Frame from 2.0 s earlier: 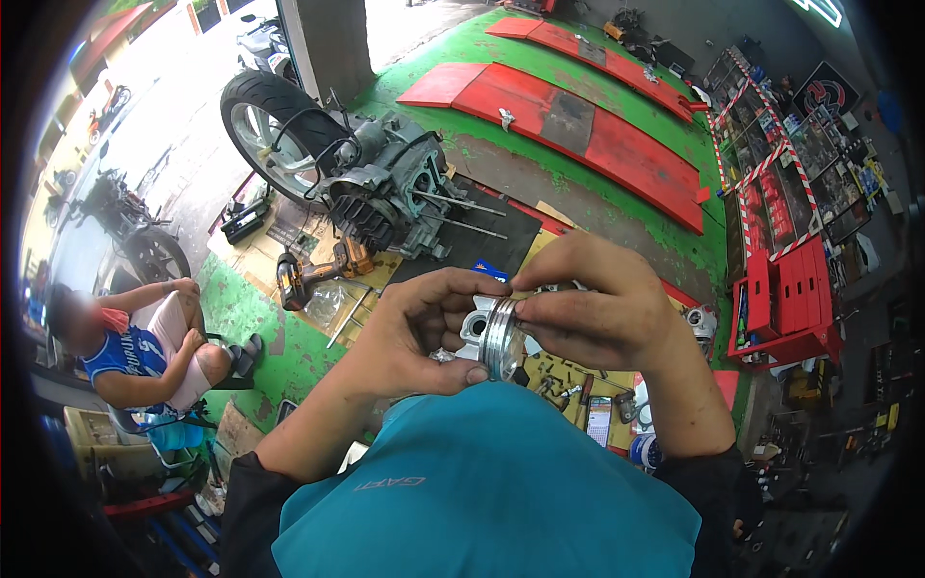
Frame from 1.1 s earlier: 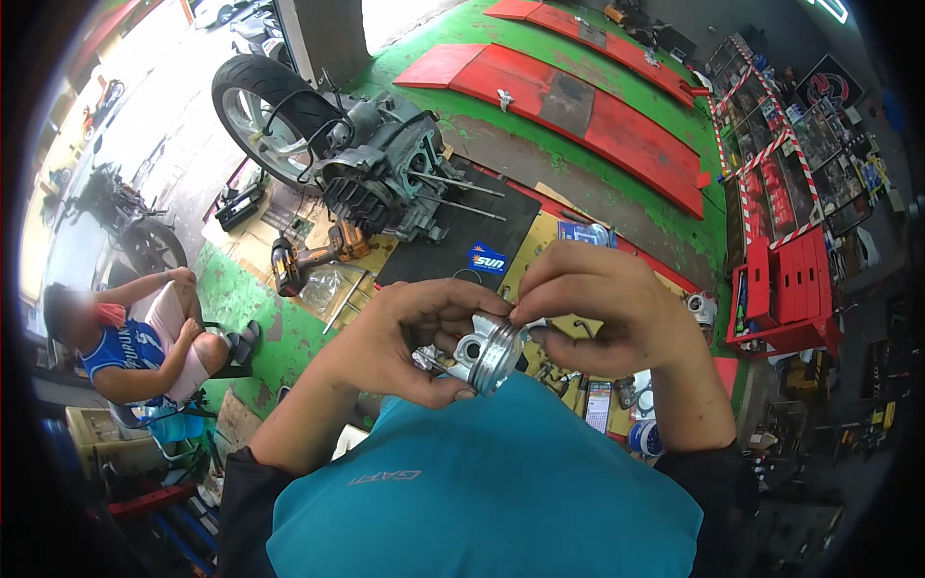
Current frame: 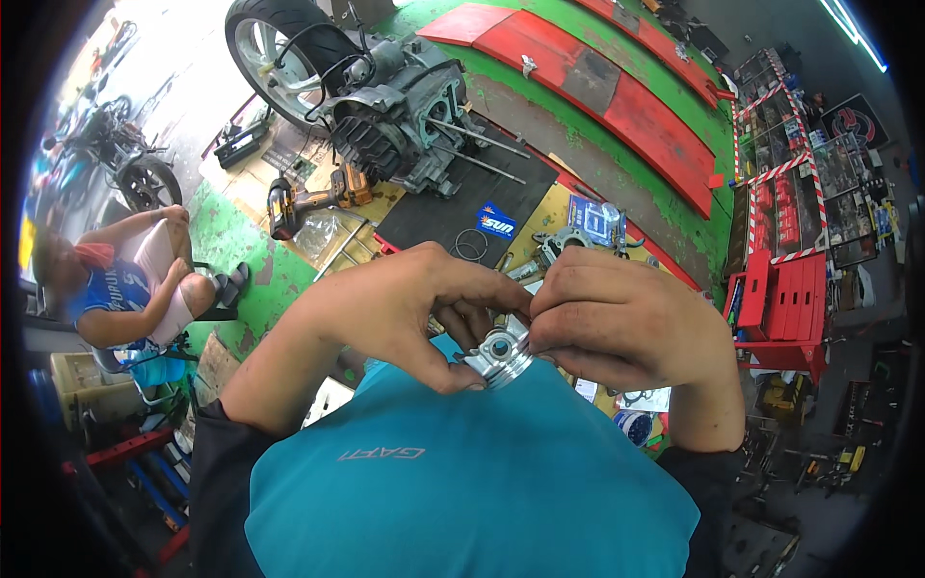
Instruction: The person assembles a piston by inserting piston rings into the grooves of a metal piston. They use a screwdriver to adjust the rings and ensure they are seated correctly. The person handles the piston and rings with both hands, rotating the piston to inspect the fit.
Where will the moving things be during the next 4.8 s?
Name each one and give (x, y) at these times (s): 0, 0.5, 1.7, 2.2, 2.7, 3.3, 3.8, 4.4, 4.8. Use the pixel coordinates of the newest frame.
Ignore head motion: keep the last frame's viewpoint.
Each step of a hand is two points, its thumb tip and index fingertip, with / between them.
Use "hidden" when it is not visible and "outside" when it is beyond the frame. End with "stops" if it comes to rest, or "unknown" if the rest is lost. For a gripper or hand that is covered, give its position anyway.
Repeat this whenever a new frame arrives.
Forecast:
silver metal piston: (500, 354) (502, 351) (518, 298) (510, 308) (513, 305) (509, 306) (506, 298) (502, 285) (480, 274)
left hand: (469, 383)/(522, 314) (471, 382)/(526, 315) (492, 357)/(525, 245) (500, 356)/(522, 263) (505, 362)/(533, 246) (497, 357)/(530, 235) (500, 350)/(521, 250) (504, 327)/(512, 239) (482, 291)/(485, 234)
right hand: (553, 359)/(539, 343) (553, 351)/(541, 336) (512, 355)/(547, 263) (507, 366)/(539, 272) (509, 368)/(558, 261) (508, 365)/(537, 258) (503, 363)/(535, 249) (498, 357)/(528, 236) (489, 334)/(502, 229)

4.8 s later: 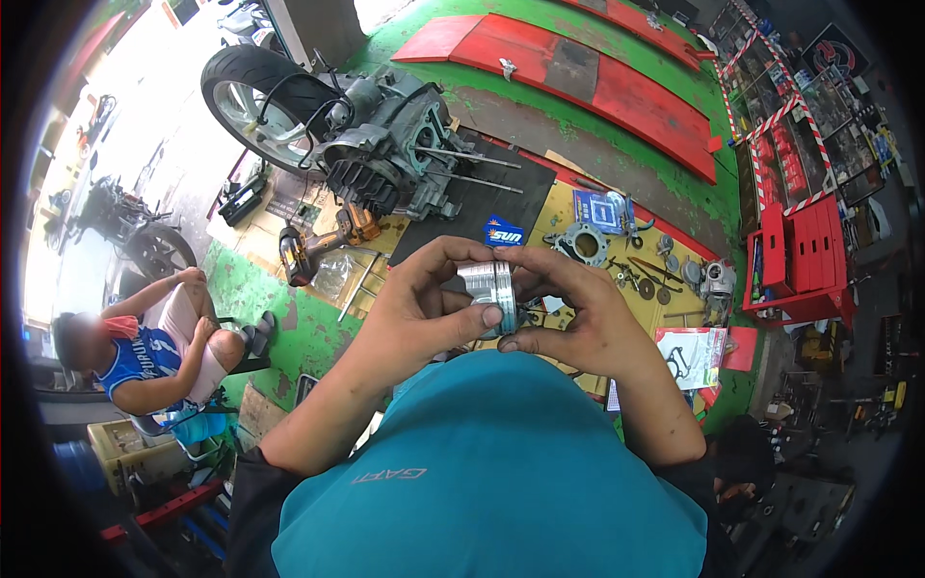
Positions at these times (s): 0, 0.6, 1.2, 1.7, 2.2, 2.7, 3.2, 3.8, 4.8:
silver metal piston: (488, 296) (470, 281) (377, 280) (431, 277) hidden hidden hidden (440, 263) (440, 263)
thin piston ring: hidden hidden (478, 276) (478, 276) (478, 276) (478, 276) (446, 265) (431, 279) (460, 304)
thin piston ring: hidden hidden (483, 260) (483, 260) (483, 260) (483, 260) (482, 261) (479, 270) (459, 270)
left hand: (492, 312)/(487, 256) (465, 292)/(465, 242) (378, 296)/(366, 254) (430, 293)/(435, 262) (458, 279)/(463, 257) (467, 270)/(462, 266) (454, 265)/(447, 262) (418, 284)/(416, 279) (410, 273)/(485, 257)
right hand: (508, 350)/(502, 248) (501, 326)/(491, 232) (501, 282)/(507, 277) (502, 273)/(509, 276) (494, 274)/(503, 278) (498, 278)/(504, 278) (494, 273)/(502, 275) (493, 275)/(500, 274) (501, 300)/(498, 282)

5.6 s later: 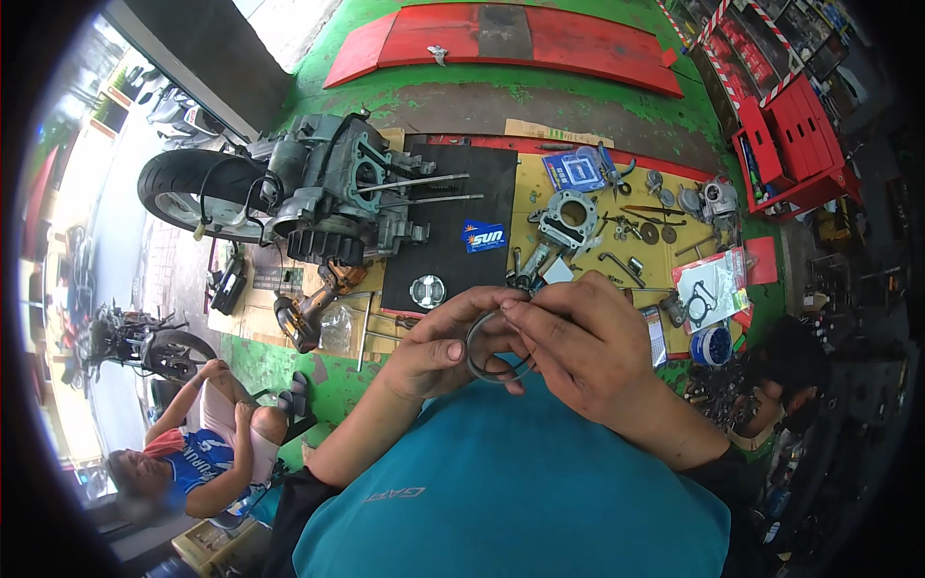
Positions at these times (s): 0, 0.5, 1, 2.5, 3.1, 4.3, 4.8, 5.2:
thin piston ring: (496, 347) (545, 333) (565, 363) (585, 381) (585, 379) (577, 384) (574, 386) (568, 380)
thin piston ring: (502, 345) (554, 331) (577, 362) hidden (590, 378) (585, 382) (581, 383) (572, 378)
left hand: (453, 351)/(517, 291) (518, 370)/(545, 283) (551, 405)/(572, 320) (577, 420)/(596, 345) (579, 416)/(599, 342) (572, 422)/(593, 347) (569, 426)/(589, 351) (562, 418)/(577, 347)
right hand: (534, 341)/(517, 302) (546, 371)/(572, 290) (568, 386)/(583, 303) unknown

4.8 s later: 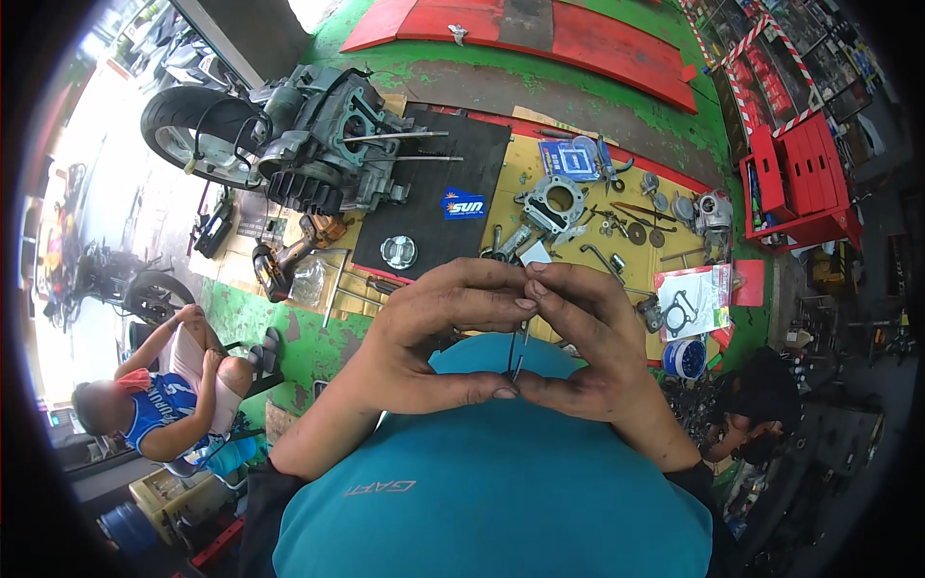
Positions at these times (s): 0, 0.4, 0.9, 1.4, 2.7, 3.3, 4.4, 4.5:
silver metal piston: (399, 251) (399, 251) (399, 251) (399, 251) (416, 249) (451, 257) (471, 257) (472, 257)
thin piston ring: (513, 350) (509, 343) (377, 283) (342, 291) (479, 273) (474, 257) (493, 260) (494, 260)
thin piston ring: (523, 350) (515, 343) (478, 241) (454, 228) stops
left hand: (504, 395)/(531, 311) (499, 386)/(521, 306) (357, 310)/(367, 247) (321, 321)/(334, 248) (420, 266)/(424, 234) (473, 294)/(442, 218) (494, 286)/(464, 216) (494, 286)/(464, 216)
right hand: (517, 373)/(524, 284) (512, 368)/(515, 281) (474, 267)/(475, 216) (411, 261)/(412, 230) (483, 283)/(488, 274) (500, 310)/(499, 276) (530, 316)/(515, 285) (529, 315)/(515, 285)

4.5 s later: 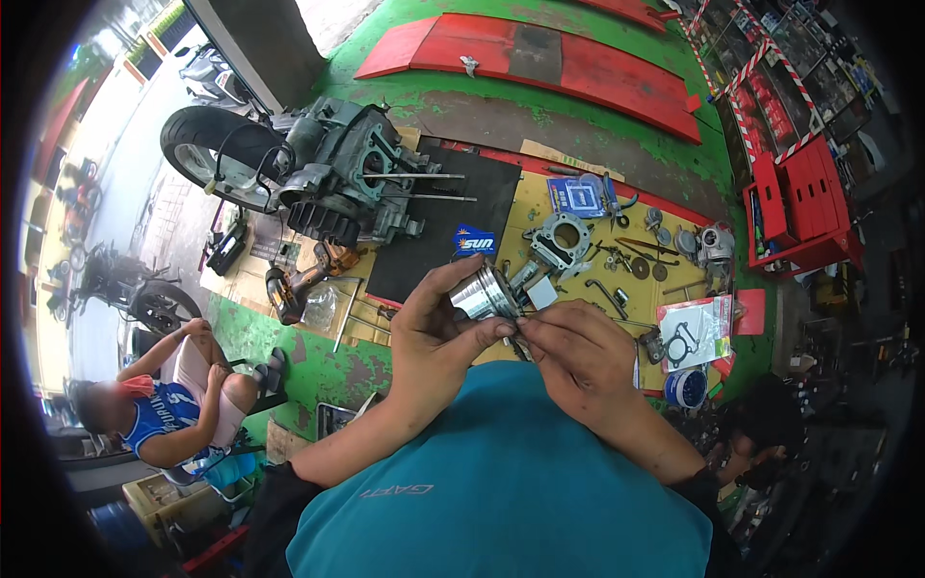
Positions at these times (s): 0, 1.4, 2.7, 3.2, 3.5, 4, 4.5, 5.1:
silver metal piston: (486, 296) (500, 344) (505, 391) (507, 407) (511, 413) (514, 423) (510, 432) (504, 427)
thin piston ring: (506, 299) (521, 344) (514, 397) (518, 418) (521, 424) (525, 435) (522, 442) (517, 439)
left hand: (505, 323)/(480, 258) (504, 349)/(509, 308) (487, 403)/(525, 354) (489, 443)/(535, 390) (491, 451)/(534, 392) (495, 455)/(541, 402) (490, 467)/(537, 412) (479, 465)/(530, 404)
right hand: (537, 349)/(525, 323) (528, 320)/(527, 306) (537, 379)/(535, 361) (553, 384)/(550, 371) (563, 408)/(556, 396) (560, 424)/(556, 414) stops

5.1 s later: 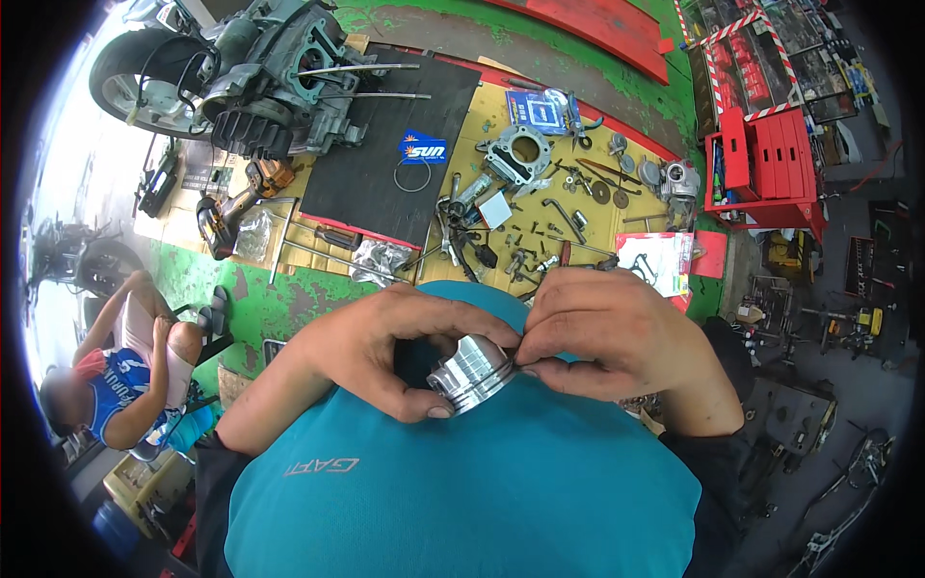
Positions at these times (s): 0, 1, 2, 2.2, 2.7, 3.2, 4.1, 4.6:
silver metal piston: (471, 374) (479, 378) (491, 382) (487, 380) (484, 382) (487, 391) (490, 388) (486, 366)
thin piston ring: (486, 387) (490, 389) (524, 380) (520, 382) (519, 385) (520, 393) (519, 396) (512, 369)
left hand: (441, 420)/(498, 341) (444, 420)/(491, 360) (488, 417)/(506, 359) (485, 414)/(503, 357) (484, 415)/(502, 361) (484, 421)/(510, 370) (480, 421)/(515, 374) (478, 403)/(509, 337)
right hand: (539, 365)/(533, 355) (532, 381)/(532, 369) (535, 396)/(521, 344) (533, 395)/(508, 341) (535, 392)/(503, 342) (534, 394)/(515, 347) (537, 396)/(519, 347) (526, 369)/(521, 329)

